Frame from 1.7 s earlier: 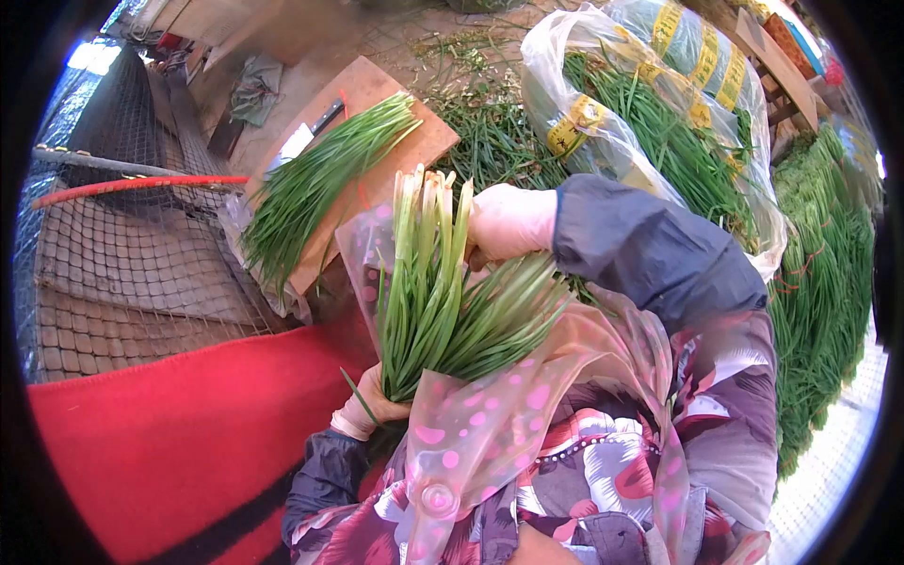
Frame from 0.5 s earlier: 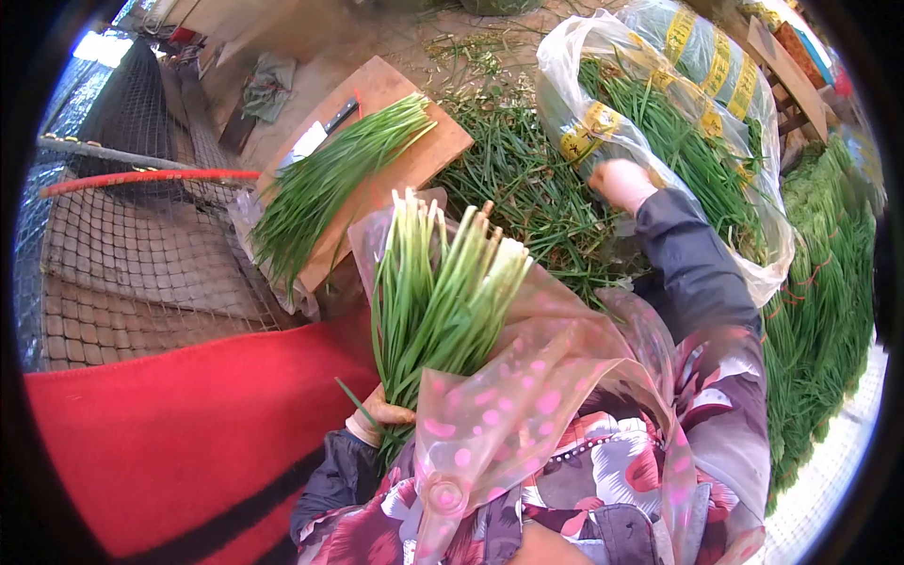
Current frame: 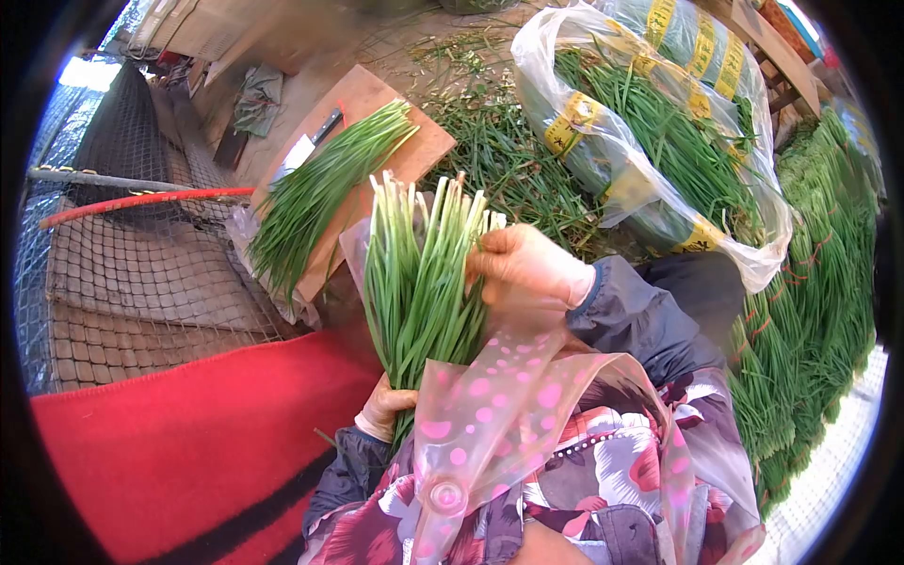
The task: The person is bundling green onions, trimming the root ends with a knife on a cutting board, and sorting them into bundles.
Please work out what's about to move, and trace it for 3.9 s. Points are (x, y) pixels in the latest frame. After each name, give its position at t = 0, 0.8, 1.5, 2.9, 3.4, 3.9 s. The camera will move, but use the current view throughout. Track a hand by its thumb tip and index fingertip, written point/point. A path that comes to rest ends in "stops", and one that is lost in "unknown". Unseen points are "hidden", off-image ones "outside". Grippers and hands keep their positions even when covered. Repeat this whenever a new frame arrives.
large bunch of green onions: (421, 299) (417, 298) (433, 278) (331, 165) (361, 186) (344, 186)
left hand: (421, 402)/(438, 357) (430, 396)/(435, 357) (438, 378)/(428, 337) (264, 264)/(281, 217) (295, 184)/(299, 152) (362, 178)/(336, 117)
right hand: (471, 268)/(471, 270) (541, 193)/(549, 205) (555, 266)/(554, 219) (293, 195)/(290, 180) (364, 150)/(368, 158) (404, 83)/(418, 89)

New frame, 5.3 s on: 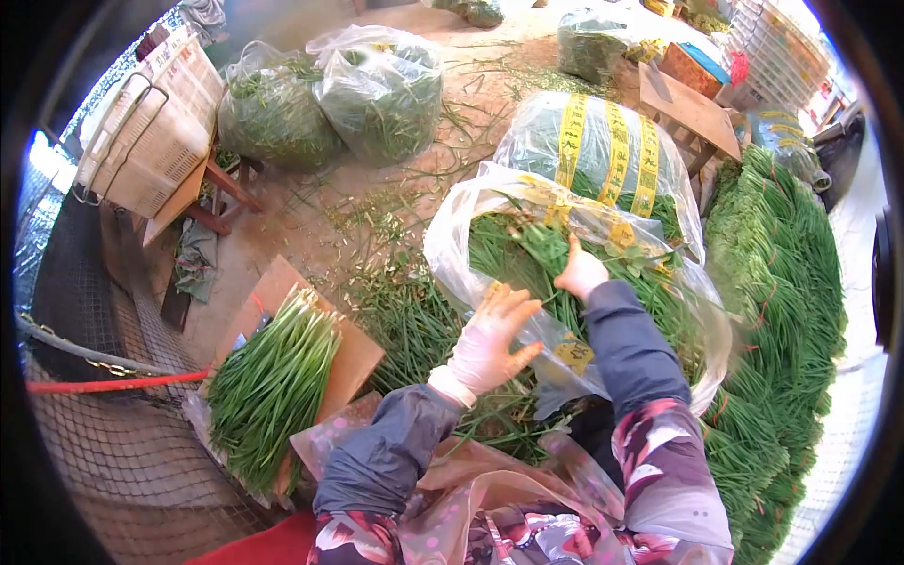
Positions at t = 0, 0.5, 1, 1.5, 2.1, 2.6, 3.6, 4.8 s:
smaller bunch of green onions: (551, 251) (534, 357) (425, 509) (414, 445) (373, 506) (358, 509) (353, 502) (329, 514)
left hand: (528, 337)/(524, 301) (495, 328)/(477, 280) (415, 466)/(402, 363) (471, 518)/(462, 472) outside/(365, 531) outside/(360, 540) outside/(369, 545) outside
right hand: (564, 283)/(585, 235) (582, 409)/(590, 331) (482, 539)/(478, 425) (415, 491)/(403, 439) (411, 513)/(404, 489) (499, 429)/(492, 398) (421, 453)/(415, 420) (450, 451)/(441, 414)

